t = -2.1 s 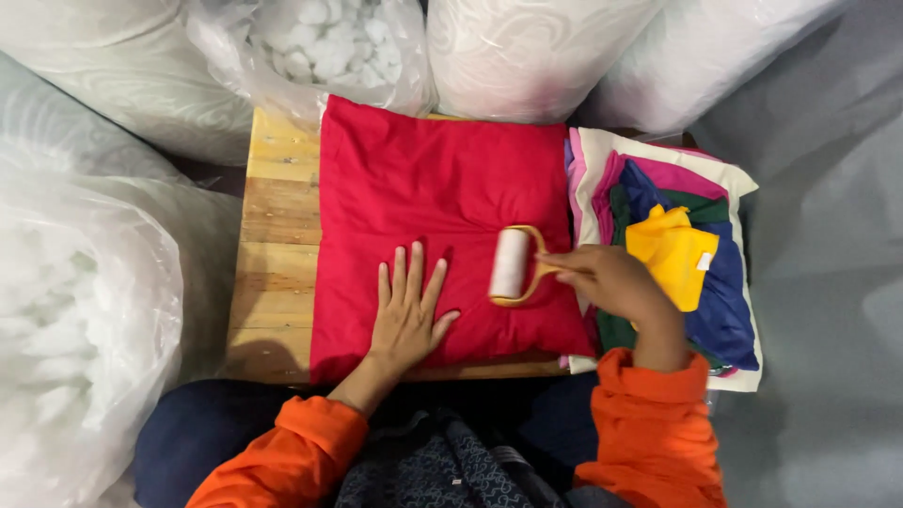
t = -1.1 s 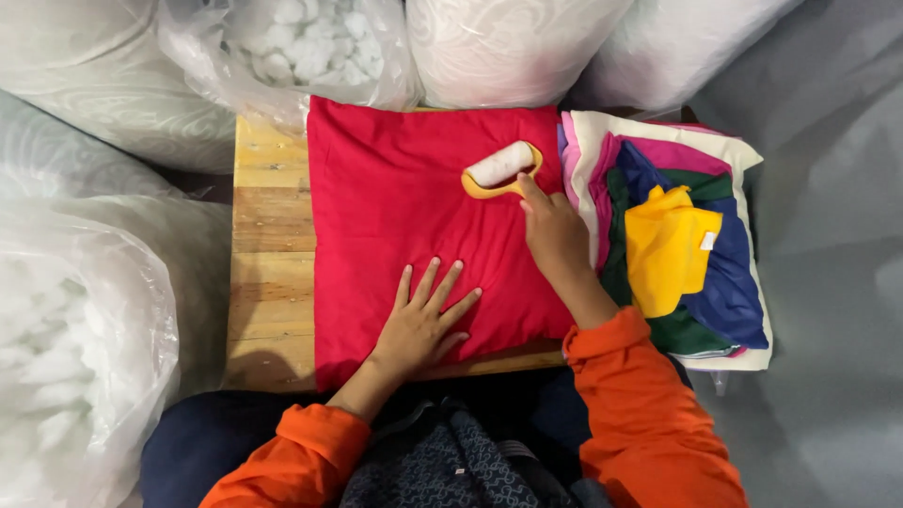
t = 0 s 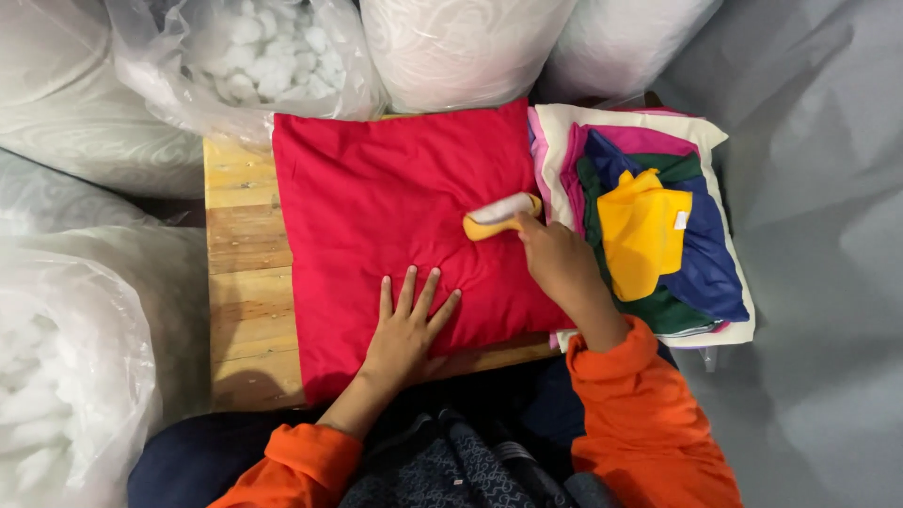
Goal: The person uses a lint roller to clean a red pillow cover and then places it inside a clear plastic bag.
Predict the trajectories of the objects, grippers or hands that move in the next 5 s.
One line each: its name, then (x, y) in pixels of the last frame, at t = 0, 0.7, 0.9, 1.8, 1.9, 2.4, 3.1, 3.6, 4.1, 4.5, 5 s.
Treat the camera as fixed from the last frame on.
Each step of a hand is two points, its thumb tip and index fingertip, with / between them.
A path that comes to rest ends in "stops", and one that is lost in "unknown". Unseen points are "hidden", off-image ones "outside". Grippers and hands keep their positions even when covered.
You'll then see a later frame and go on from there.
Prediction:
yellow lint roller: (508, 220) (545, 230) (591, 186) (553, 209) (553, 209) (527, 160) (498, 161) stops
red pillow: (416, 237) (377, 260) (381, 257) (374, 246) (382, 248) stops
stack of colourful fabric covers: (642, 226) (642, 226) (642, 226) (642, 226) (642, 226) (647, 223) (649, 220) (650, 218) (650, 217) (660, 212) (661, 217)
clear plastic zip bag: hidden hidden hidden hidden hidden hidden hidden hidden (568, 215) (572, 225) (581, 247)
left hand: (445, 361)/(461, 292) (427, 371)/(417, 311) (440, 396)/(464, 307) (565, 332)/(544, 296) (575, 288)/(552, 260) (552, 215)/(525, 176) (570, 269)/(563, 245) (582, 242)/(582, 237) (572, 254)/(583, 240) (597, 271)/(586, 272) (588, 267)/(584, 270)
right hand: (524, 229)/(515, 218) (591, 248)/(571, 221) (590, 214)/(598, 184) (597, 333)/(591, 250) (592, 347)/(589, 252) (552, 290)/(580, 249) (630, 259)/(627, 266) (668, 236)/(662, 231) (647, 245)/(651, 217) (670, 241)/(675, 215) (676, 238)/(681, 201)

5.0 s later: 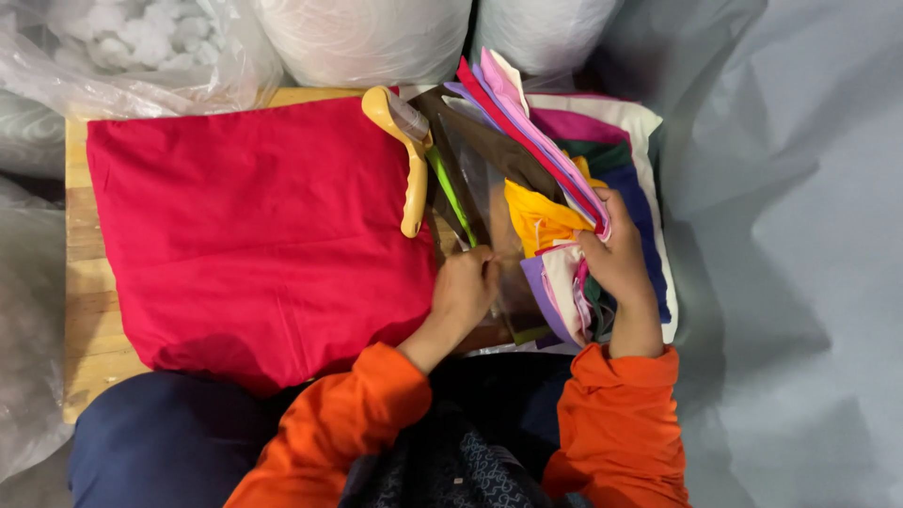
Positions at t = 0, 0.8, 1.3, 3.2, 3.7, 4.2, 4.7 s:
yellow lint roller: (408, 145) (408, 145) (408, 145) (301, 172) (263, 169) (272, 218) (281, 220)
stack of colourful fabric covers: (576, 209) (582, 220) (611, 197) (550, 215) stops
clear plastic zip bag: (494, 240) (389, 257) (513, 235) (422, 211) stops
left hand: (497, 263)/(495, 265) (308, 242)/(300, 239) (476, 236)/(483, 236) (296, 214)/(328, 236) (258, 205)/(290, 225) (268, 260)/(298, 275) (287, 265)/(312, 282)
right hand: (579, 232)/(584, 192) (570, 243)/(565, 192) (645, 225)/(646, 177) (475, 468)/(475, 464) (519, 430)/(520, 425) (718, 420)/(708, 418) (659, 192)/(663, 172)

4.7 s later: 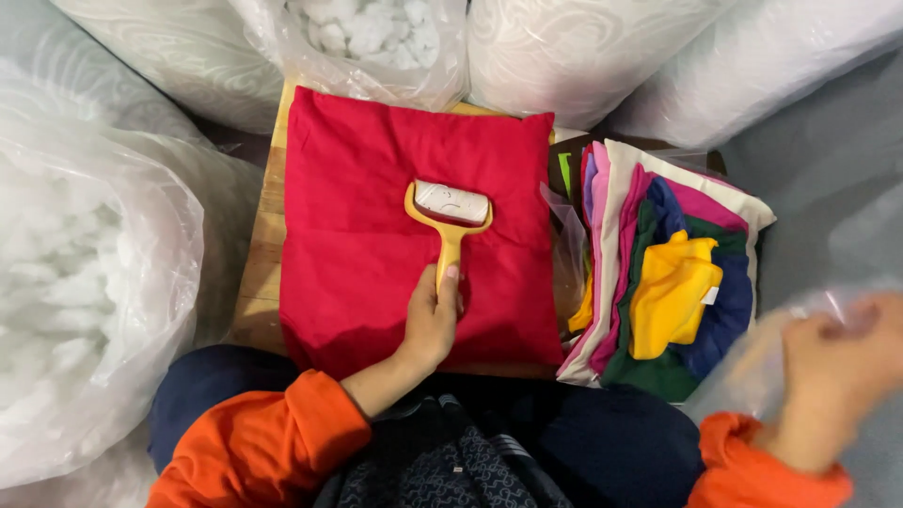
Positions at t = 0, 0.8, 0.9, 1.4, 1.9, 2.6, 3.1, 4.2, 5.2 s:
yellow lint roller: (450, 224) (448, 217) (456, 223) (511, 225) (444, 181) (420, 193) (464, 256) (535, 159) (557, 196)
red pillow: (419, 233) (419, 233) (419, 233) (419, 233) (419, 233) (419, 233) (419, 233) (413, 242) (397, 228)
clear plastic zip bag: (769, 360) (690, 284) stops
left hand: (450, 266)/(461, 286) (450, 277)/(462, 293) (457, 282)/(467, 302) (511, 336)/(488, 307) (448, 347)/(473, 311) (453, 346)/(474, 314) (451, 341)/(475, 318) (458, 329)/(474, 306) (601, 292)/(579, 251)
right hand: (810, 295)/(825, 280) (606, 297)/(593, 282) (588, 290)/(585, 257) (510, 263)/(527, 244) (453, 194)/(474, 194) (428, 208)/(453, 205) (465, 264)/(491, 260) (546, 176)/(540, 198) (658, 353)/(656, 303)

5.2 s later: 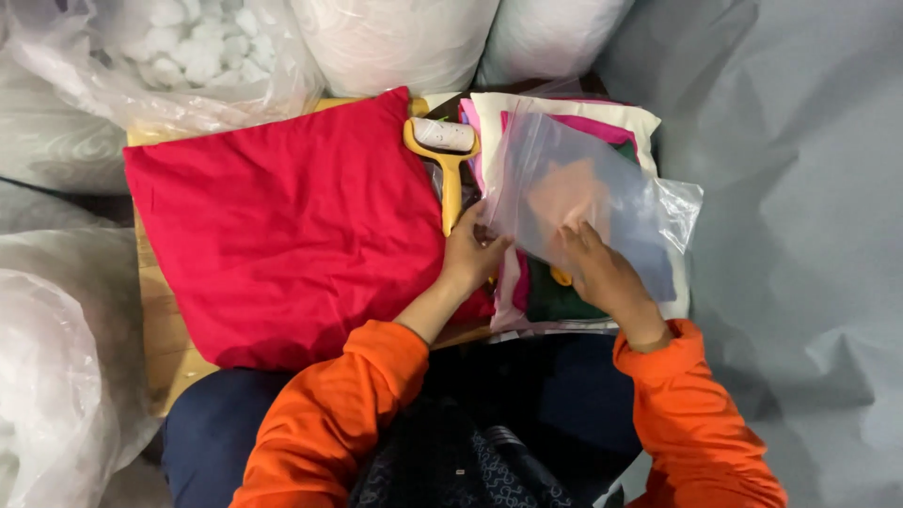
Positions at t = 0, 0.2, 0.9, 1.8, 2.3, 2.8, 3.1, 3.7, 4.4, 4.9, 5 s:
yellow lint roller: (446, 157) (446, 157) (446, 157) (446, 157) (441, 147) (348, 189) stops
stack of colourful fabric covers: (578, 214) (578, 214) (578, 214) (577, 203) (580, 207) (581, 208) (581, 208) (581, 208) (577, 198) (585, 184) (589, 180)
clear plastic zip bag: (466, 200) (466, 200) (466, 200) (466, 200) (466, 200) (461, 212) (526, 227) (583, 200) (588, 178) (612, 154) (618, 149)
clear plastic zip bag: (586, 200) (601, 202) (555, 194) (582, 193) (582, 193) (582, 193) (582, 193) (582, 193) (582, 193) (606, 158) (612, 153)
left hand: (508, 231)/(480, 200) (519, 184)/(526, 148) (521, 196)/(483, 143) (507, 245)/(513, 236) (444, 199)/(428, 148) (374, 251)/(342, 209) (465, 220)/(417, 176) (543, 152)/(493, 109) (466, 183)/(477, 161) (520, 192)/(496, 160) (519, 186)/(490, 149)
right hand: (577, 271)/(561, 225) (591, 254)/(583, 219) (619, 211)/(639, 202) (502, 225)/(531, 190) (558, 230)/(526, 204) (481, 258)/(476, 244) (560, 206)/(549, 205) (681, 211)/(671, 196) (554, 200)/(549, 159) (596, 187)/(595, 150) (604, 184)/(605, 146)

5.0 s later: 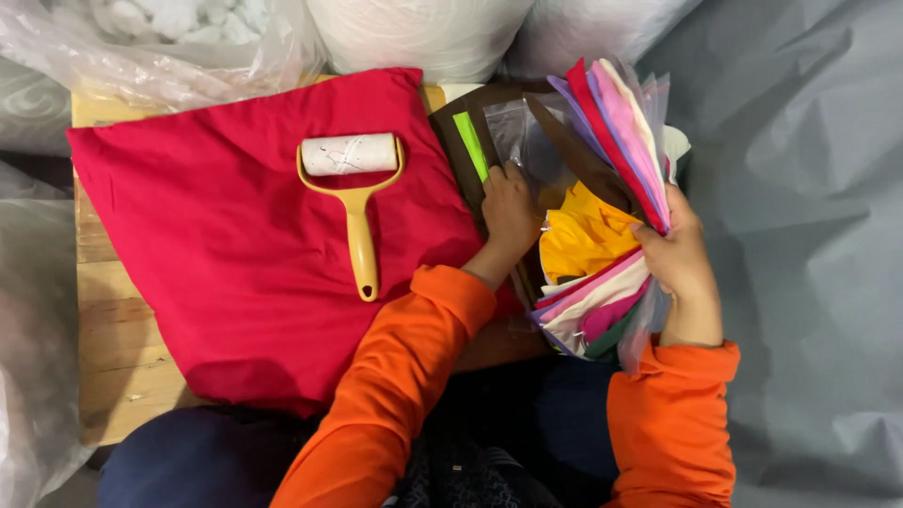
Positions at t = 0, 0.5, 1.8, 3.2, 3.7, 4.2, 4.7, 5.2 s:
yellow lint roller: (353, 193) (353, 193) (353, 193) (344, 195) (340, 242) (342, 258) (336, 218) (354, 307)
red pillow: (279, 236) (279, 236) (279, 236) (306, 250) (261, 242) (247, 247) stops
stack of colourful fabric covers: (612, 209) (618, 206) (594, 234) stops
clear plastic zip bag: (655, 183) (665, 180) hidden (594, 221) stops
clear plastic zip bag: (650, 190) (662, 187) hidden (595, 227) stops
clear plastic zip bag: (519, 137) (532, 138) (591, 156) (593, 218) stops
left hand: (533, 205)/(506, 160) (569, 193)/(549, 180) (506, 106)/(497, 69) (368, 360)/(390, 320) (304, 387)/(332, 330) (311, 361)/(335, 319) (323, 355)/(341, 325) (352, 322)/(375, 347)
right hand: (633, 221)/(642, 179) (638, 222)/(649, 182) (672, 236)/(703, 168) (342, 294)/(352, 211) (344, 299)/(345, 243) (334, 310)/(347, 264) (333, 263)/(338, 221) (366, 371)/(370, 322)

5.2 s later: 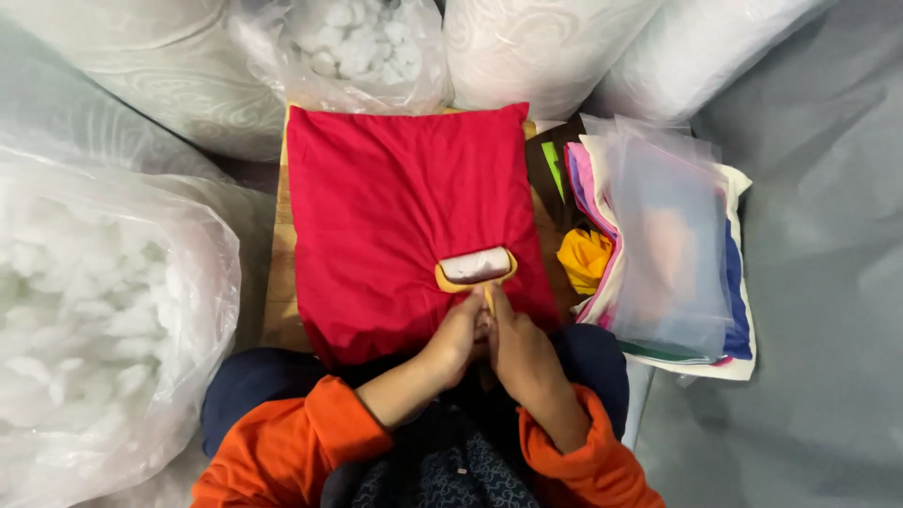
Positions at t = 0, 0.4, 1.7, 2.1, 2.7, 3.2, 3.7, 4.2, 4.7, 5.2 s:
yellow lint roller: (478, 279) (418, 189) (412, 179) (451, 226) (430, 196) (352, 202) (344, 177) (410, 243) (437, 237) (410, 197)
large clear zip bags with red line: hidden hidden hidden hidden (761, 361) (673, 205) (657, 216) stops
left hand: (481, 287)/(495, 309) (425, 205)/(441, 217) (413, 195)/(432, 203) (448, 255)/(463, 261) (432, 227)/(449, 233) (365, 223)/(386, 224) (352, 193)/(374, 201) (445, 299)/(453, 282) (379, 255)/(381, 243) (392, 255)/(387, 250)
right hand: (491, 325)/(493, 291) (551, 321)/(552, 287) unknown

